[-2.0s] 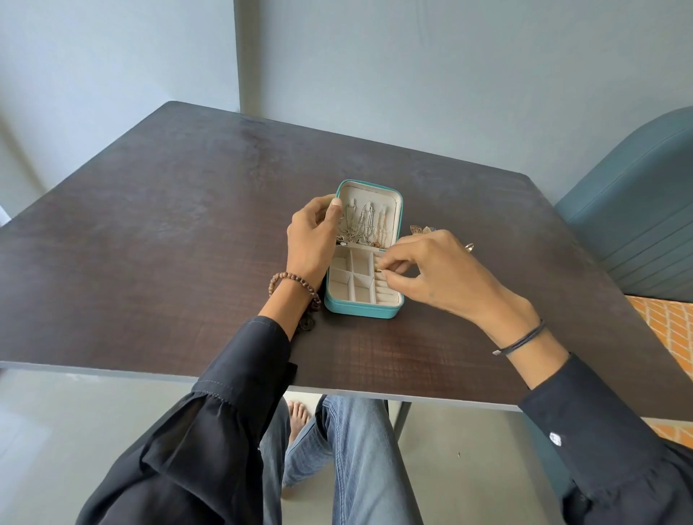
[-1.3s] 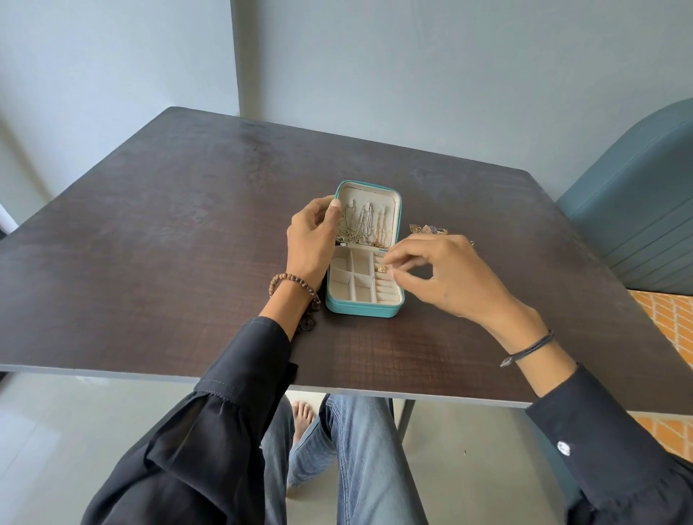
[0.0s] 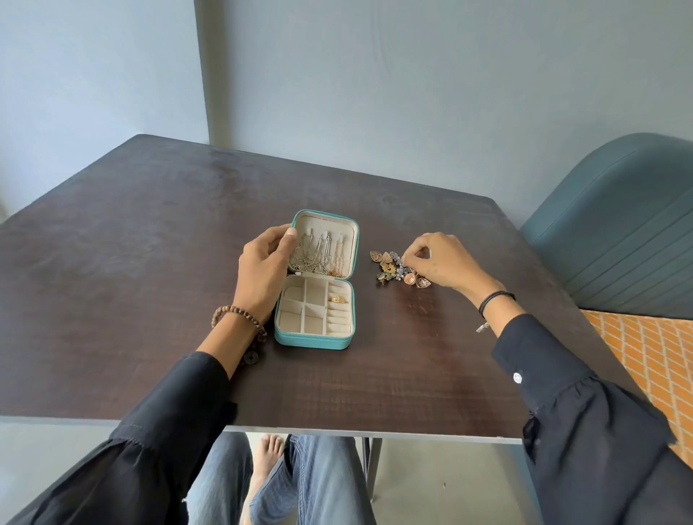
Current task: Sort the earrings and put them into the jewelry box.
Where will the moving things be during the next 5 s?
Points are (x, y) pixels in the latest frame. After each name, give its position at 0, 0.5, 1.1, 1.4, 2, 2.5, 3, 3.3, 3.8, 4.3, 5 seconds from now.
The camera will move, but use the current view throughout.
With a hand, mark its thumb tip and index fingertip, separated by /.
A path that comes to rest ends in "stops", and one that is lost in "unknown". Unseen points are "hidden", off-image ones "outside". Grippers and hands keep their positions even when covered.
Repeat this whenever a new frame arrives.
gold ring: (404, 261) (375, 264) (354, 289) (355, 285) (347, 285) (335, 304) stops
gold ring: (421, 272) (421, 272) (421, 272) hidden hidden hidden hidden hidden hidden (422, 270) (375, 265)
right hand: (412, 258)/(408, 266) (377, 267)/(379, 271) (357, 300)/(351, 280) (354, 294)/(352, 277) (351, 294)/(346, 278) (340, 308)/(332, 297) (339, 309)/(330, 299) (340, 312)/(333, 309) (384, 284)/(376, 281) (420, 268)/(427, 267) (385, 272)/(383, 262)

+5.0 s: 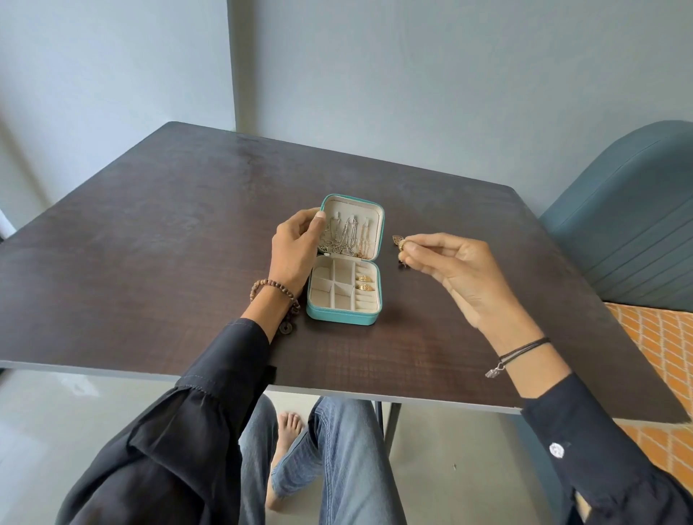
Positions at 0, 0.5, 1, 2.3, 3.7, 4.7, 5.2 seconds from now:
gold ring: (403, 245) (376, 266) (368, 266) (363, 266) (360, 290) stops
right hand: (411, 252)/(408, 243) (382, 265)/(381, 254) (378, 264)/(373, 260) (355, 282)/(362, 263) (364, 296)/(362, 284) (386, 275)/(380, 275) (435, 240)/(438, 250)

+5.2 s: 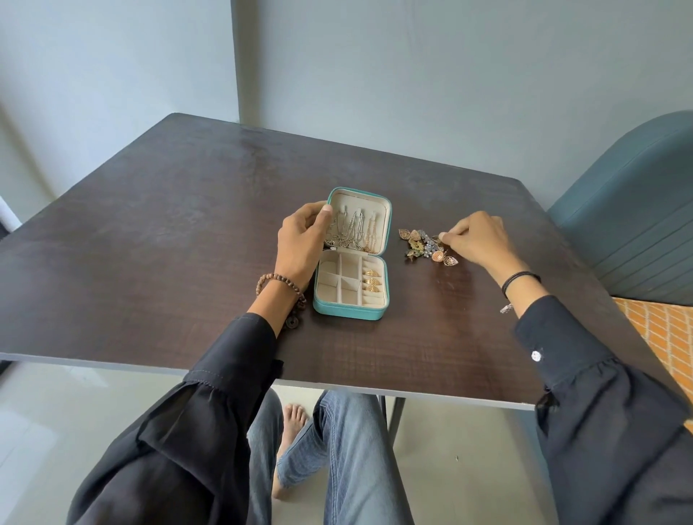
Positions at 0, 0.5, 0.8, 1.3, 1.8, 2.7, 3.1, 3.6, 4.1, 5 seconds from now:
gold ring: (442, 236) (436, 231) (430, 227) (400, 248) (379, 266) (374, 269) (378, 278) (375, 277) (369, 284) (374, 285)
right hand: (442, 233)/(444, 244) (443, 229)/(443, 240) (435, 231)/(437, 231) (404, 256)/(407, 246) (383, 278)/(387, 262) (377, 282)/(382, 264) (377, 289)/(383, 276) (375, 278)/(381, 274) (377, 289)/(377, 281) (380, 293)/(373, 279)

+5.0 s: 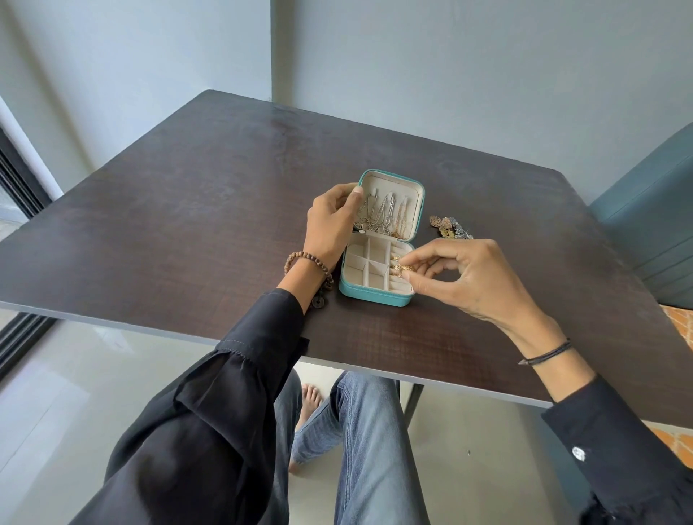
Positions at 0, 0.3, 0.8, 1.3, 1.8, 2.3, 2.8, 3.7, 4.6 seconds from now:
teal jewelry box: (382, 237) (382, 237) (382, 237) (382, 237) (382, 237) (382, 237) (387, 238) (268, 229) (254, 226)
gold ring: (403, 270) (395, 275) (396, 277) (399, 282) (401, 281) (275, 251) stops
left hand: (358, 188)/(361, 189) (358, 189)/(361, 190) (359, 189)/(361, 190) (359, 189)/(362, 190) (360, 190)/(361, 191) (360, 190)/(362, 192) (360, 191)/(361, 191) (238, 174)/(250, 182) (276, 179)/(268, 164)
right hand: (408, 278)/(402, 264) (403, 281)/(397, 267) (405, 284)/(394, 272) (400, 285)/(394, 278) (407, 286)/(398, 279) (421, 284)/(408, 277) (428, 259)/(418, 256) (307, 243)/(304, 230) (317, 235)/(315, 234)

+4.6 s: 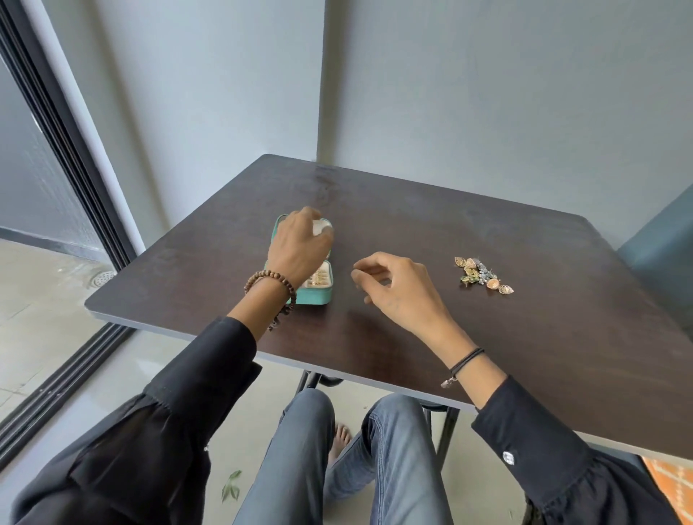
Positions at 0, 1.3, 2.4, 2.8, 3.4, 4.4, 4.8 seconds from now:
peach stone leaf earring: (499, 286) (498, 286) (467, 280) (436, 269) (431, 267) (419, 261) (418, 257)
peach stone leaf earring: (465, 262) (465, 262) (465, 262) (465, 262) (458, 264) (433, 269) (429, 265)
left hand: (325, 225)/(319, 214) (486, 290)/(498, 281) (466, 282)/(463, 275) (440, 256)/(436, 269) (437, 254)/(431, 268) (419, 256)/(422, 251) (417, 251)/(420, 245)
right hand: (357, 270)/(356, 270) (508, 293)/(505, 287) (483, 283)/(469, 275) (488, 260)/(483, 257) (458, 263)/(459, 265) (436, 266)/(437, 261) (430, 259)/(432, 249)

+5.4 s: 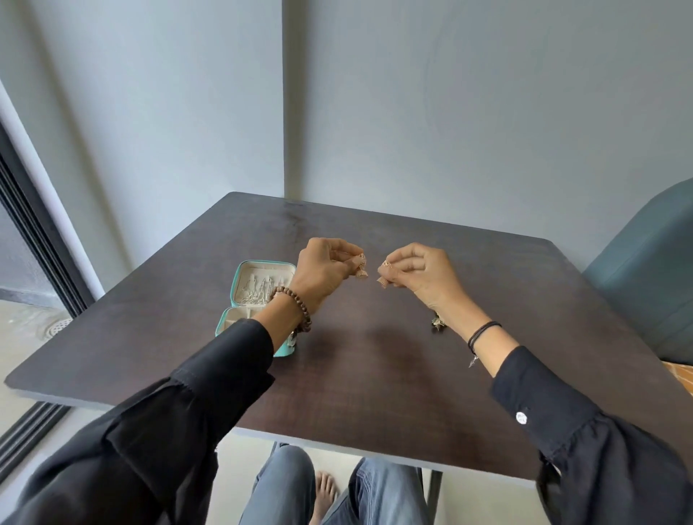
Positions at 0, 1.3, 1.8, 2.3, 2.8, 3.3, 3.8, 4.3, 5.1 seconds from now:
peach stone leaf earring: (361, 267) hidden (344, 275) stops
peach stone leaf earring: (384, 275) hidden (356, 275) stops
left hand: (360, 261)/(359, 259) (371, 266)/(373, 266) (424, 296)/(435, 296) (453, 289)/(448, 282) (450, 289)/(451, 288) (437, 284)/(444, 283) (457, 291)/(457, 290) (456, 283)/(455, 283) (451, 282)/(450, 286)
right hand: (380, 272)/(390, 266) (389, 271)/(390, 270) (467, 304)/(468, 301) (479, 299)/(471, 307) (470, 315)/(470, 313) (482, 314)/(481, 311) (474, 314)/(468, 308) (483, 307)/(482, 302) (464, 303)/(460, 308)

